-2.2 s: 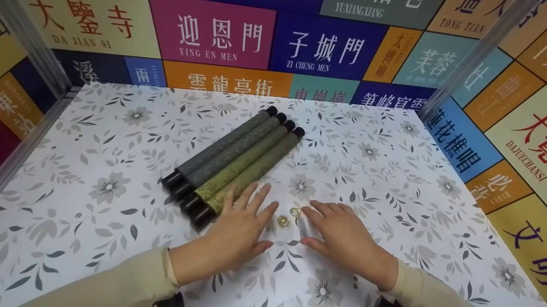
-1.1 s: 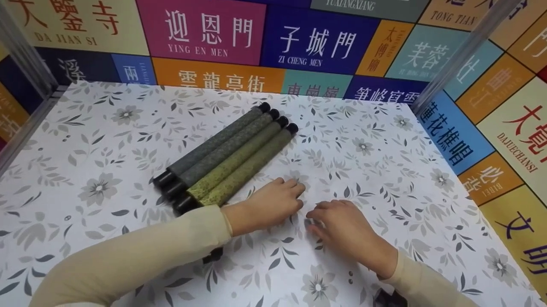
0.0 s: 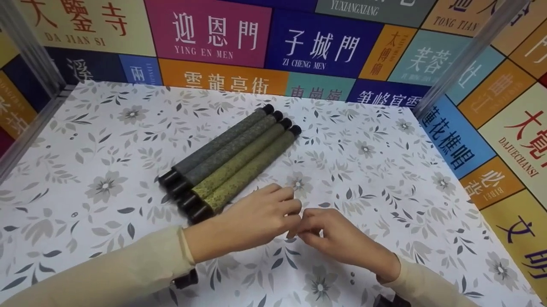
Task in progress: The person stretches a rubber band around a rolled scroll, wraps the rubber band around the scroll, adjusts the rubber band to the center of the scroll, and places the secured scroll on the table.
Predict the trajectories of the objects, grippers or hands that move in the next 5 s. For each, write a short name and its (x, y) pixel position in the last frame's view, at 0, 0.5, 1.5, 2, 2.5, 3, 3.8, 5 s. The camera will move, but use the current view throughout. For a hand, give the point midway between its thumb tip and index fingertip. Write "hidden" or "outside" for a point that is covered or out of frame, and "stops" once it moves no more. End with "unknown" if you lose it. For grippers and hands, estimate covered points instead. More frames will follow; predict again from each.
yellow rubber band: hidden hidden (286, 210) (290, 217) (285, 217) (281, 239) (277, 223) (294, 217)
left hand: (298, 216) (307, 244) (313, 283) (286, 241) (283, 224) (278, 220) (280, 211) (249, 176)
right hand: (300, 231) (304, 236) (282, 206) (299, 234) (293, 258) (276, 283) (285, 263) (297, 232)

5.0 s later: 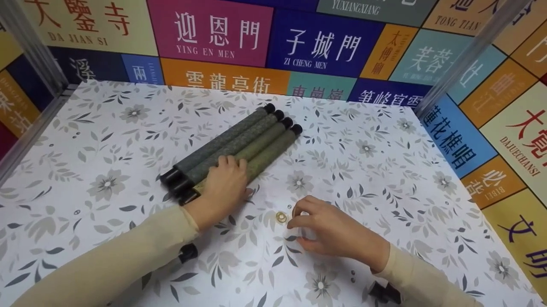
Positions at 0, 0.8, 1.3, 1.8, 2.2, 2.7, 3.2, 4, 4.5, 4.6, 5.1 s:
yellow-green double-roll scroll: (244, 171) (244, 171) (244, 174) (243, 184) (242, 190) (244, 192) (242, 191) (245, 190) (246, 195) (247, 195) (251, 195)
yellow rubber band: (295, 215) (294, 213) (294, 210) (296, 211) (298, 212) (299, 211) (310, 195) (324, 180) (330, 181) (331, 181) (337, 178)
left hand: (250, 175) (246, 176) (247, 178) (241, 187) (236, 191) (257, 188) (257, 188) (258, 192) (260, 194) stops
right hand: (298, 230) (298, 228) (298, 225) (300, 221) (304, 220) (305, 219) (311, 204) (324, 181) (319, 178) (318, 178) (322, 170)

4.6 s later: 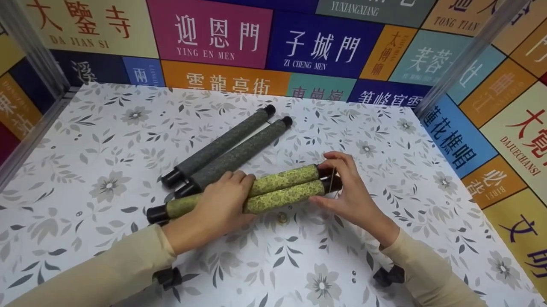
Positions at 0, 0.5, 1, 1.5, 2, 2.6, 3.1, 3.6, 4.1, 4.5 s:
yellow rubber band: (331, 182) (338, 179) (332, 184) (328, 194) (326, 198) (327, 183) (321, 171) (316, 168) stops
left hand: (260, 195) (263, 195) (260, 195) (260, 199) (260, 196) (258, 187) (254, 181) stops
right hand: (319, 179) (322, 171) (318, 181) (317, 186) (324, 188) (338, 166) (339, 171) (334, 186) (329, 188) (323, 190)

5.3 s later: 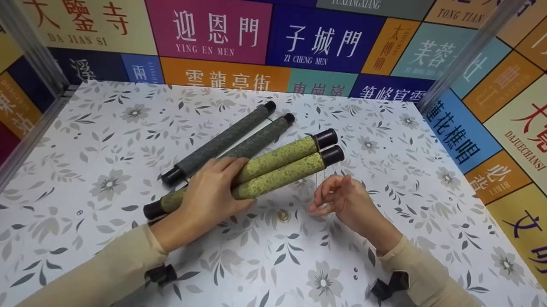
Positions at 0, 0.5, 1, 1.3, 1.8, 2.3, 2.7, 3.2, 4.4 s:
yellow-green double-roll scroll: (249, 180) (244, 183) (239, 191) (233, 188) (242, 200) (245, 202) (240, 202) (240, 200) (237, 208)
yellow rubber band: (322, 159) (329, 172) (337, 202) (337, 214) (334, 211) (332, 209) (328, 213) (328, 199) (329, 214)
left hand: (255, 175) (255, 178) (254, 184) (255, 183) (259, 199) (260, 200) (261, 201) (258, 197) (253, 204)
right hand: (339, 184) (346, 171) (341, 183) (332, 206) (340, 204) (336, 190) (334, 197) (327, 183) (329, 197)

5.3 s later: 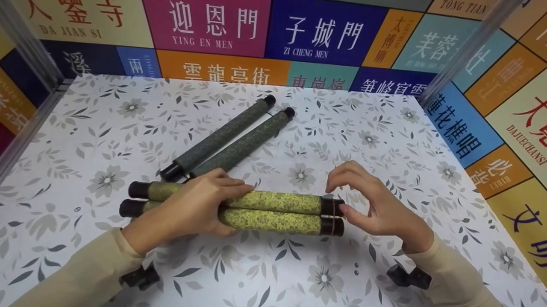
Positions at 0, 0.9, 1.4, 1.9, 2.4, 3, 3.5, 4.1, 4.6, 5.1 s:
yellow-green double-roll scroll: (233, 209) (232, 208) (225, 204) (219, 208) (220, 217) (224, 217) (218, 204) (218, 210) (213, 213) (219, 219)
yellow rubber band: (332, 217) (327, 218) (330, 216) (328, 225) (324, 237) (324, 253) (317, 231) (312, 237) (317, 233) (319, 249)
left hand: (250, 204) (246, 205) (245, 199) (245, 195) (246, 203) (248, 204) (241, 192) (241, 193) (236, 196) (242, 205)
right hand: (337, 196) (329, 198) (333, 198) (337, 203) (327, 203) (326, 198) (323, 221) (314, 217) (328, 203) (317, 212)

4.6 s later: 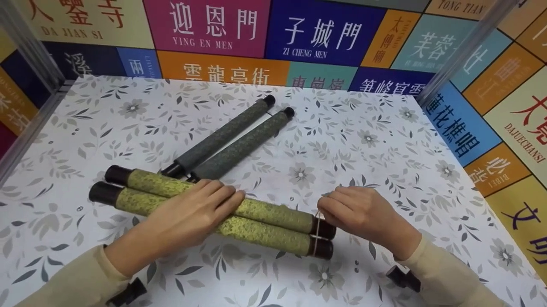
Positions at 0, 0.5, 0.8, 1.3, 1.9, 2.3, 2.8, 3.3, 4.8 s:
yellow-green double-roll scroll: (215, 211) (220, 217) (221, 224) (217, 218) (219, 217) (221, 219) (222, 216) (221, 218) (221, 221)
yellow rubber band: (317, 230) (319, 246) (322, 254) (318, 252) (314, 243) (315, 248) (319, 244) (317, 251) (314, 259)
left hand: (237, 194) (243, 203) (244, 207) (242, 201) (239, 201) (244, 204) (243, 202) (243, 211) (248, 210)
right hand: (328, 200) (317, 209) (311, 212) (309, 220) (309, 211) (309, 214) (324, 194) (307, 207) (314, 216)

